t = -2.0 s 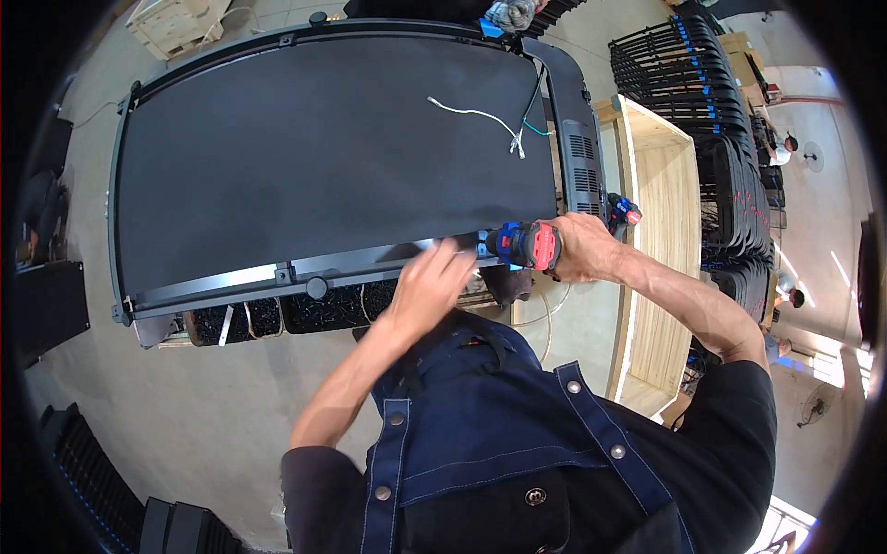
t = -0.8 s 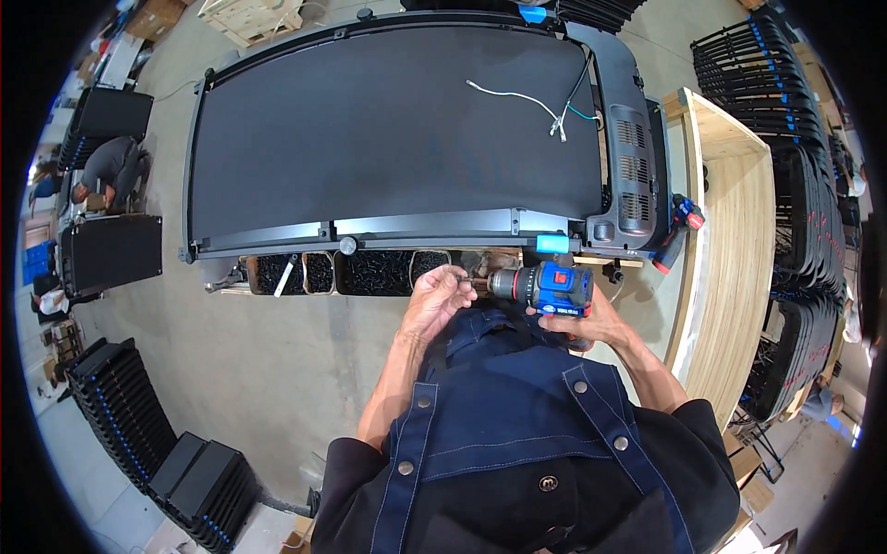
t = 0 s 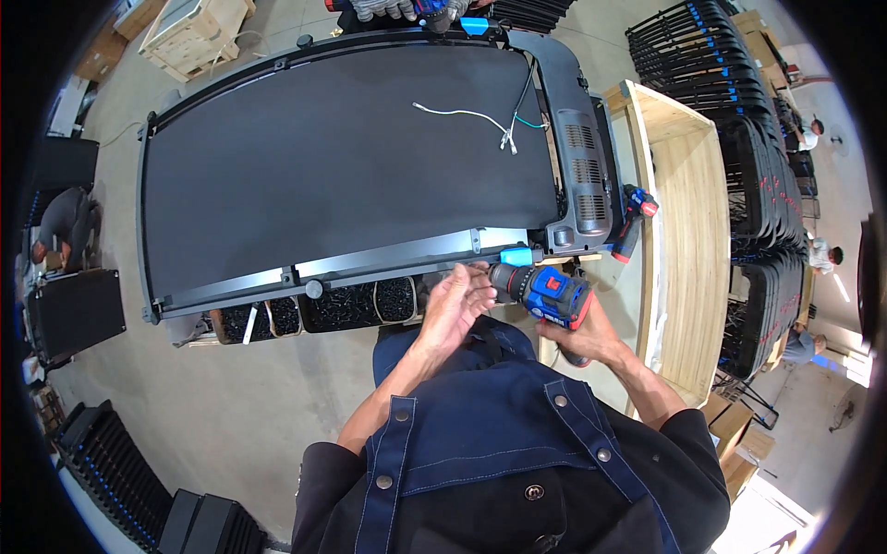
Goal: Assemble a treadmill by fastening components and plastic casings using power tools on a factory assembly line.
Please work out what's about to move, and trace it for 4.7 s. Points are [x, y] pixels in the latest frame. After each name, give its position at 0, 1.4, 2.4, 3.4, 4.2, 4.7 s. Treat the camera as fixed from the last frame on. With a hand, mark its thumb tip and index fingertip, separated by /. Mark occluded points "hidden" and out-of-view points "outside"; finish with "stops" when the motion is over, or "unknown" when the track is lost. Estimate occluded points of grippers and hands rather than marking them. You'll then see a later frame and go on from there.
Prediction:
blue and red cordless drill: [549, 294] [490, 288] hidden hidden hidden hidden
assembled black treadmill base: [371, 166] [371, 166] [350, 177] [221, 253] [143, 230] [154, 275]
left hand: [461, 266]/[483, 270] [456, 292]/[437, 257] [282, 292]/[278, 285] unknown
right hand: [537, 326]/[537, 296] [554, 300]/[533, 259] [418, 255]/[406, 250] [211, 228]/[210, 243] [116, 288]/[121, 293] [85, 269]/[90, 272]

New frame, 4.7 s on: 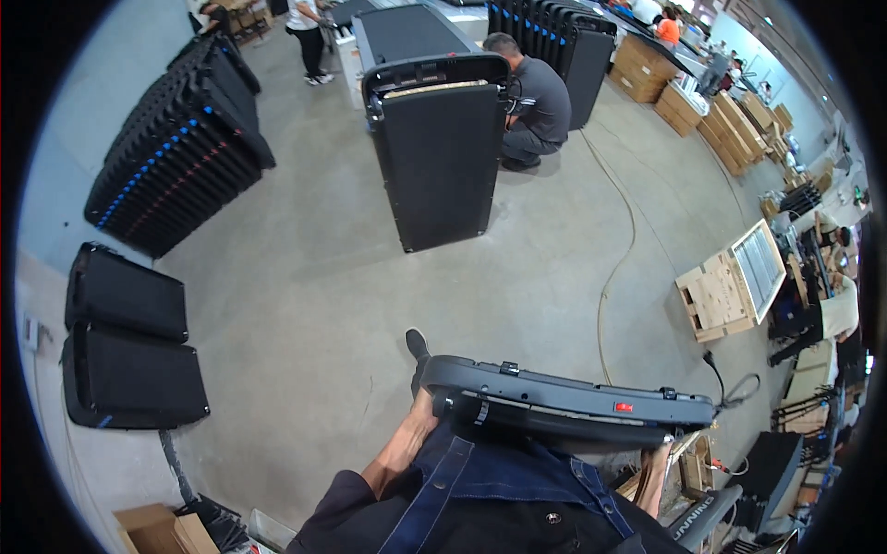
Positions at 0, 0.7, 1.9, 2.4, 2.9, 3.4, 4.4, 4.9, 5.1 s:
assembled black treadmill base: [554, 409] [472, 220] [469, 208] stops
left hand: [404, 406]/[419, 412] [368, 207]/[380, 216] [437, 335]/[433, 337] [476, 437]/[470, 434] outside/[638, 547] outside outside outside outside
right hand: [645, 413]/[633, 408] [554, 185]/[543, 194] [424, 448]/[417, 448] [390, 553]/[387, 549] outside outside outside outside outside

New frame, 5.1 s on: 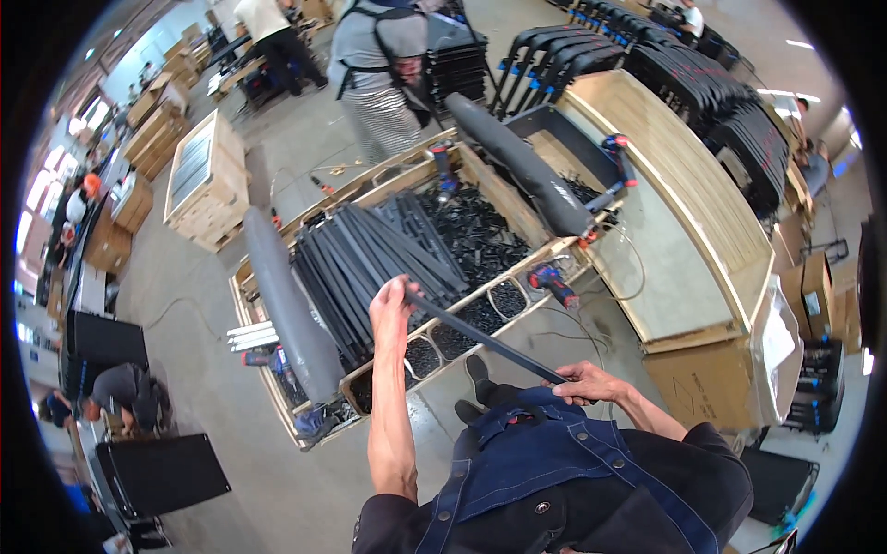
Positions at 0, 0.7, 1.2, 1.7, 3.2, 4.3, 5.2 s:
black metal crossbar: [485, 339] [508, 376] [533, 361] [526, 335] [460, 171] [542, 245] [445, 219]
black tubular treadmill frame: hidden hidden [386, 41] [386, 41] [412, 208] [422, 208] [419, 242]
running deck with black belt: hidden hidden hidden hidden hidden [477, 13] [368, 197]
left hand: [394, 280]/[406, 277] [391, 365]/[404, 359] [452, 343]/[452, 342] [437, 317]/[444, 318] [360, 310]/[374, 308] [351, 312]/[367, 310] [383, 264]/[377, 259]
right hand: [556, 390]/[547, 387] [573, 371]/[569, 374] [589, 378]/[590, 376] [577, 368]/[581, 376] [508, 222]/[517, 219] [574, 311]/[569, 322] [501, 280]/[487, 260]

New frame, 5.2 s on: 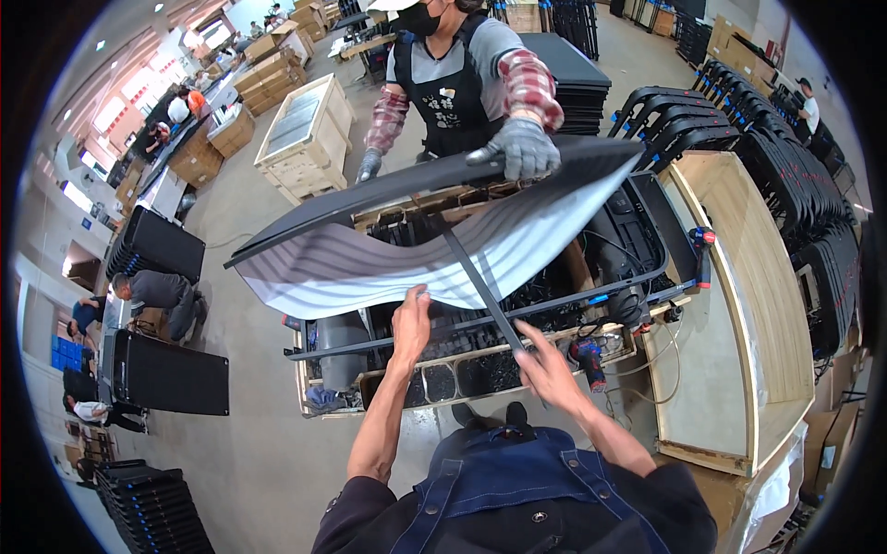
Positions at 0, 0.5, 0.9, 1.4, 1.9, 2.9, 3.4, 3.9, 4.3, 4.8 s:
black metal crossbar: [481, 287] [427, 269] [421, 275] [429, 289] hidden hidden hidden hidden hidden hidden
running deck with black belt: [437, 222] [438, 231] [440, 239] [436, 230] [440, 252] [455, 257] [466, 262] [431, 267] [449, 265] [449, 265]
black pneumatic screwdriver with hose: [672, 314] [672, 314] [672, 314] [672, 314] [672, 314] [672, 314] [672, 314] [672, 314] [681, 331] [726, 325]
left hand: [424, 295]/[423, 287] [440, 316]/[449, 328] [415, 304]/[427, 302] [319, 266]/[331, 269] [342, 331]/[350, 335] [334, 356]/[351, 341] [319, 353]/[340, 340] [296, 340]/[325, 337] [453, 431]/[446, 440] [390, 399]/[387, 404]
right hand: [521, 355]/[518, 328] [438, 275]/[442, 257] [433, 282]/[438, 261] [549, 238]/[551, 235] [617, 243]/[617, 258] [623, 269]/[622, 278] [613, 268]/[609, 280] [671, 320]/[679, 320] [671, 327]/[674, 326] [739, 315]/[737, 315]

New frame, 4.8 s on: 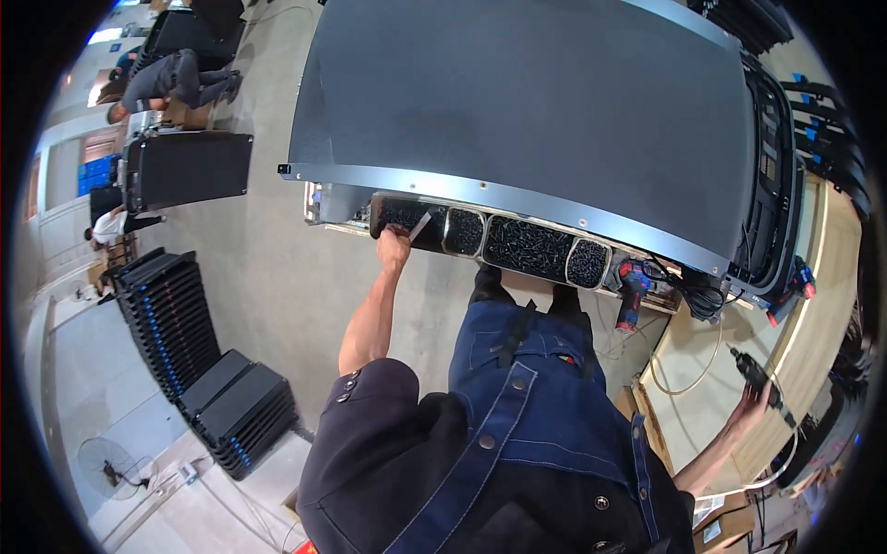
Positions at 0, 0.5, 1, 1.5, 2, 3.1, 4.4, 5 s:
running deck with black belt: [520, 111] [520, 111] [520, 111] [520, 111] [520, 111] [514, 77] [500, 84] [500, 84]
black pneumatic screwdriver with hose: [755, 377] [669, 403] [626, 329] [608, 273] [610, 245] [460, 150] [459, 187] [459, 187]
flat silver wrench: [419, 227] [419, 227] [419, 227] [419, 227] [419, 227] [419, 227] [421, 302] [451, 333]
small black bolt: hidden hidden hidden [497, 275] [502, 243] hidden hidden hidden
left hand: [405, 227]/[401, 230] [421, 207]/[413, 213] [428, 214]/[429, 207] [490, 279]/[505, 267] [505, 247]/[507, 237] [437, 151]/[431, 146] [421, 273]/[430, 265] [431, 286]/[443, 275]
right hand: [770, 387]/[768, 380] [702, 401]/[705, 374] [611, 320]/[650, 271] [635, 254]/[646, 211] [626, 225]/[638, 203] [442, 193]/[425, 150] [472, 236]/[476, 235] [447, 287]/[444, 275]

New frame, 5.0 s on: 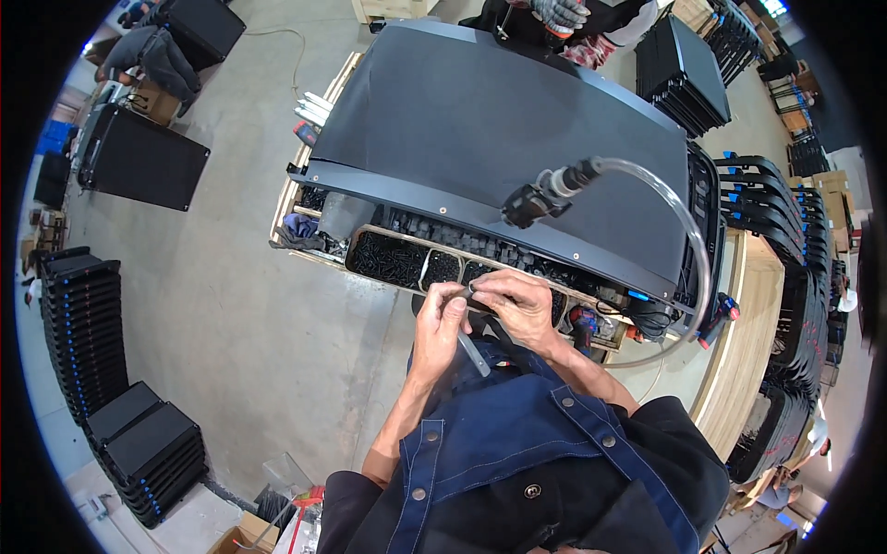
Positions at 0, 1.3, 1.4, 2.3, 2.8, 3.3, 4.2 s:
running deck with black belt: [499, 145] [499, 145] [499, 145] [499, 145] [499, 145] [533, 179] [516, 175]
black pneumatic screwdriver with hose: [541, 198] [543, 190] [539, 192] [533, 182] [536, 191] [656, 410] [669, 349]
flat silver wrench: [470, 348] [480, 270] [479, 273] [486, 269] [382, 266] hidden hidden
left hand: [461, 299]/[464, 293] [508, 227]/[512, 226] [505, 233]/[508, 231] [500, 242]/[506, 239] [419, 248]/[417, 242] [484, 222]/[491, 224] [471, 310]/[465, 311]
right hand: [479, 298]/[479, 287] [509, 207]/[537, 174] [508, 214]/[527, 177] [512, 200]/[527, 157] [504, 198]/[525, 170] [666, 395]/[661, 399] [667, 362]/[667, 362]

